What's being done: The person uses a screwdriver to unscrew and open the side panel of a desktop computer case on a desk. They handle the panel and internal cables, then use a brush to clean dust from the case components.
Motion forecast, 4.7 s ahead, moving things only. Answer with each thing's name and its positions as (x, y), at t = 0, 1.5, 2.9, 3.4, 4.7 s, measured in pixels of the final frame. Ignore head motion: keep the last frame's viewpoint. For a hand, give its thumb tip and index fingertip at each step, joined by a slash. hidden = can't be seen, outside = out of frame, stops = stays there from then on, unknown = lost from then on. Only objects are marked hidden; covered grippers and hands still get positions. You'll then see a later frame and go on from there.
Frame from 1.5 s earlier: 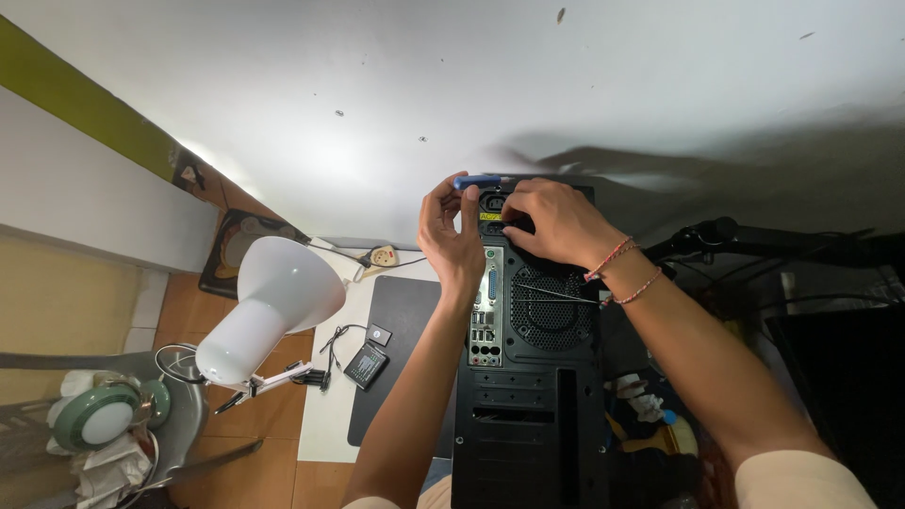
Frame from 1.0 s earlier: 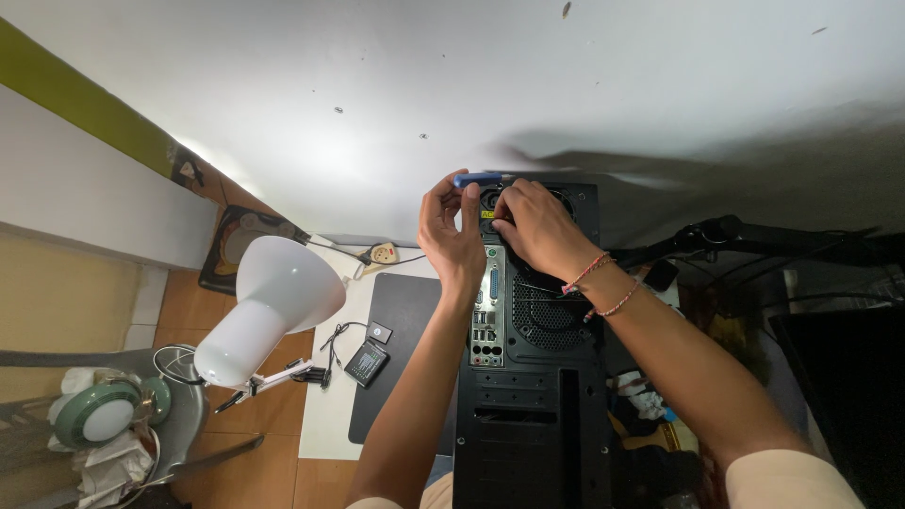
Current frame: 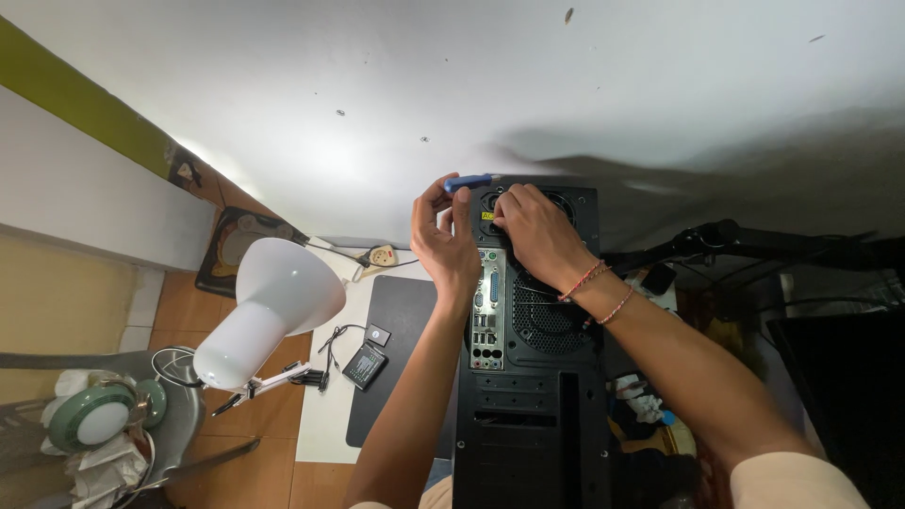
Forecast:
blue-handled screwdriver: (471, 182) (475, 190) (492, 182) stops
left hand: (464, 188)/(454, 178) (439, 182)/(437, 171) (495, 150)/(501, 152) (497, 159)/(493, 168) (495, 156)/(496, 163)
right hand: (494, 223)/(504, 219) (496, 210)/(498, 209) (495, 201)/(500, 196) stops

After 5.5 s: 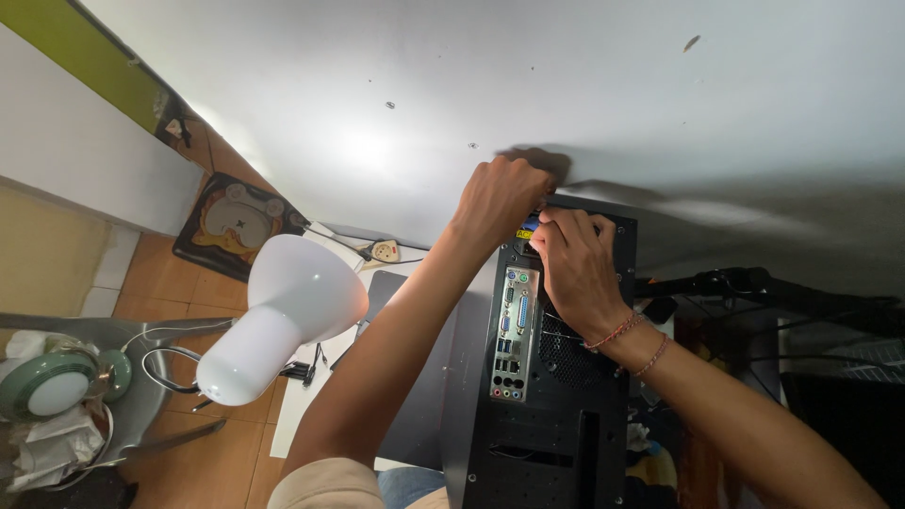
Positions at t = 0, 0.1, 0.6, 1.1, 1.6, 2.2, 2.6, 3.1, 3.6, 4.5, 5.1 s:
blue-handled screwdriver: (530, 223) (530, 225) (530, 224) (521, 221) (514, 218) (515, 218) (549, 197) (626, 210) (632, 219) (632, 227) (598, 209)
left hand: (535, 197)/(534, 200) (538, 199)/(534, 199) (541, 183)/(551, 173) (493, 219)/(493, 211) (519, 245)/(522, 234) (521, 241)/(516, 245) (515, 239)/(508, 247) (522, 239)/(519, 231) (515, 237)/(512, 236) (527, 232)/(515, 236) (524, 234)/(514, 235)
right hand: (534, 243)/(540, 239) (533, 243)/(540, 239) (533, 244)/(539, 240) (531, 245)/(537, 242) (533, 243)/(536, 239) (534, 245)/(535, 240) (554, 234)/(557, 224) (601, 234)/(632, 228) (596, 239)/(643, 208) (614, 236)/(619, 225) (575, 214)/(584, 204)

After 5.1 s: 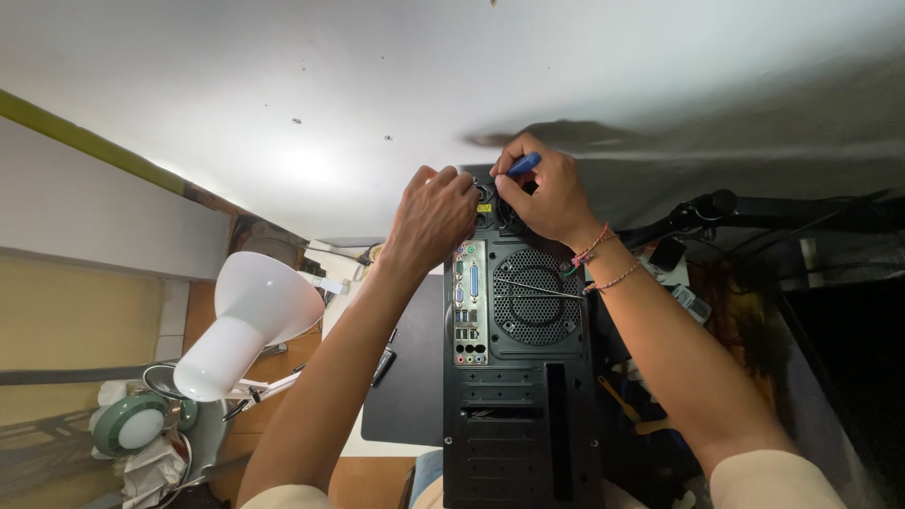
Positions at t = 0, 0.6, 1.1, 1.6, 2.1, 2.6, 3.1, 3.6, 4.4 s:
blue-handled screwdriver: (519, 167) (490, 190) (490, 191) (505, 182) (498, 160) (501, 155) (498, 155) (485, 157) hidden
right hand: (499, 177)/(505, 166) (502, 190)/(478, 176) (494, 187)/(474, 177) (511, 189)/(480, 168) (488, 170)/(490, 163) (495, 154)/(497, 147) (486, 157)/(490, 148) (473, 159)/(473, 135) (462, 160)/(465, 143)

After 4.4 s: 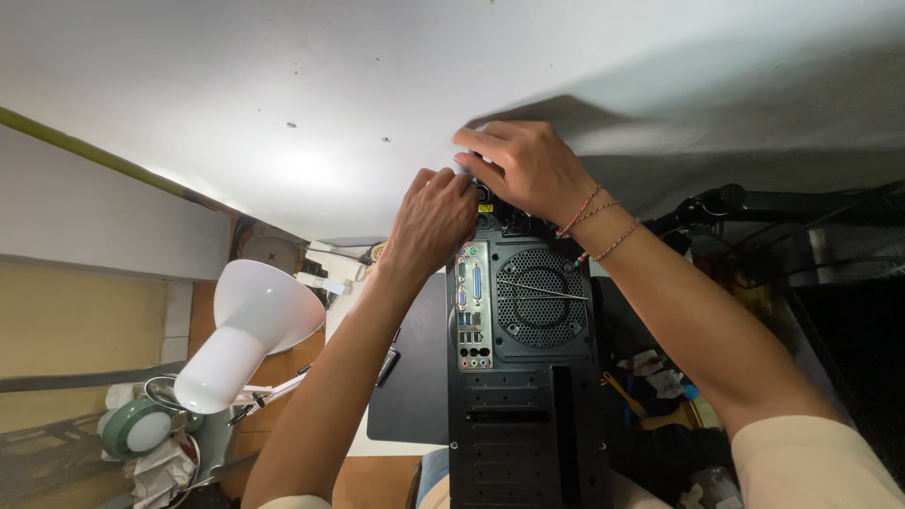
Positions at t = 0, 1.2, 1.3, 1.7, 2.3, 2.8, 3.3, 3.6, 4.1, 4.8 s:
blue-handled screwdriver: hidden (477, 141) (480, 143) (477, 156) (473, 153) (470, 151) (468, 155) (472, 155) (466, 156) (471, 150)
right hand: (457, 160)/(459, 142) (475, 167)/(466, 155) (475, 170)/(470, 159) (485, 162)/(462, 130) (486, 164)/(480, 154) (460, 166)/(468, 142) (457, 164)/(475, 147) (458, 162)/(481, 150) (458, 163)/(462, 146) (461, 156)/(472, 145)

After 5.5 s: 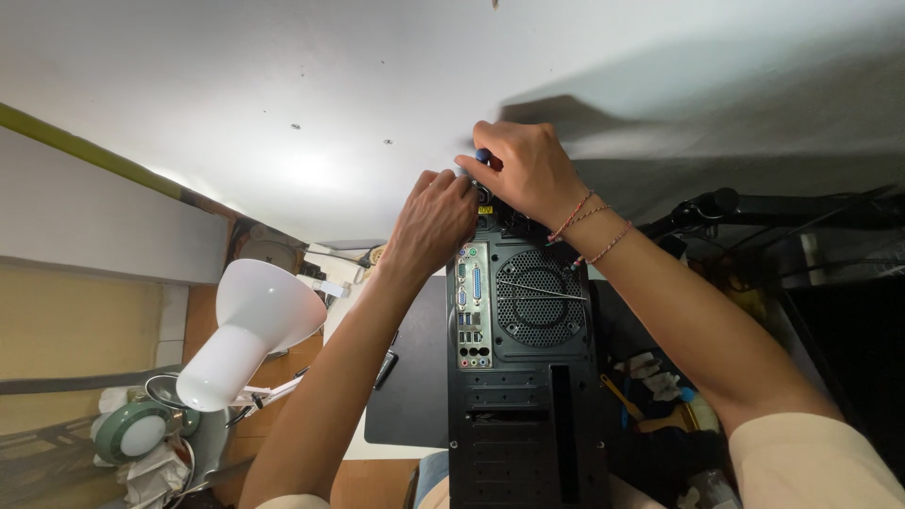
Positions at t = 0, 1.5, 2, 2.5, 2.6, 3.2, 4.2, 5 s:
blue-handled screwdriver: (482, 157) (592, 262) (575, 322) (619, 363) (629, 367) (692, 406) (696, 385) (664, 367)
thin metal tweezers: (543, 292) (543, 292) (537, 287) (558, 307) (567, 311) (643, 302) hidden hidden
left hand: (469, 208)/(464, 208) (534, 325)/(529, 298) (528, 320)/(527, 301) (564, 352)/(565, 316) (576, 358)/(576, 309) (685, 359)/(687, 331) (700, 364)/(694, 340) (691, 355)/(687, 333)
right hand: (458, 162)/(495, 158) (576, 256)/(575, 260) (551, 320)/(556, 310) (584, 352)/(583, 337) (596, 355)/(594, 341) (669, 385)/(661, 369) (676, 372)/(676, 384) (670, 366)/(670, 355)

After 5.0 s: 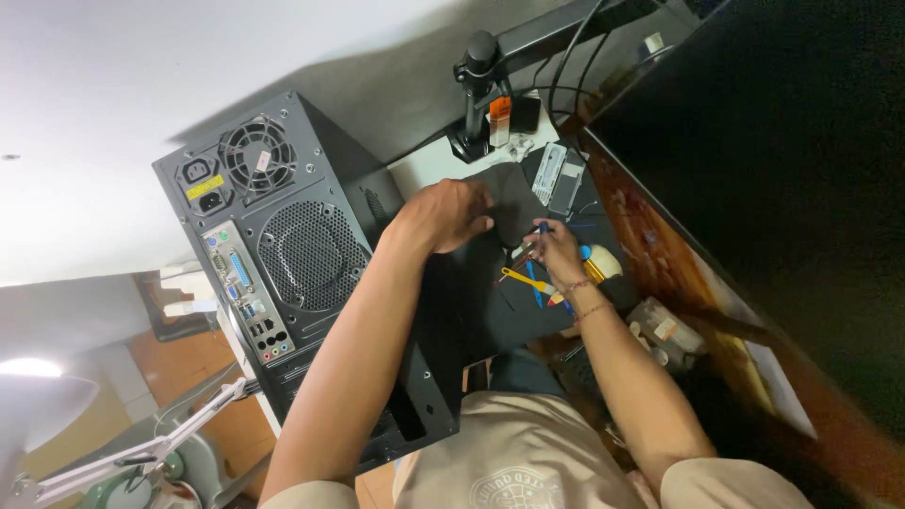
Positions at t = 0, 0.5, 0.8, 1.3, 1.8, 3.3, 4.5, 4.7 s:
blue-handled screwdriver: (536, 236) (511, 248) (461, 274) (365, 354) (196, 375) (192, 367) (227, 364) (253, 367)
left hand: (488, 226)/(484, 205) (475, 266)/(466, 236) (424, 322)/(417, 294) (315, 389)/(302, 374) (194, 410)/(179, 396) (295, 336)/(277, 305) (292, 319)/(281, 311) (189, 308)/(185, 308)
right hand: (539, 233)/(539, 221) (506, 240)/(512, 229) (461, 275)/(467, 267) (348, 337)/(350, 333) (221, 392)/(198, 383) (184, 388)/(178, 373) (208, 390)/(206, 363) (246, 380)/(248, 355)

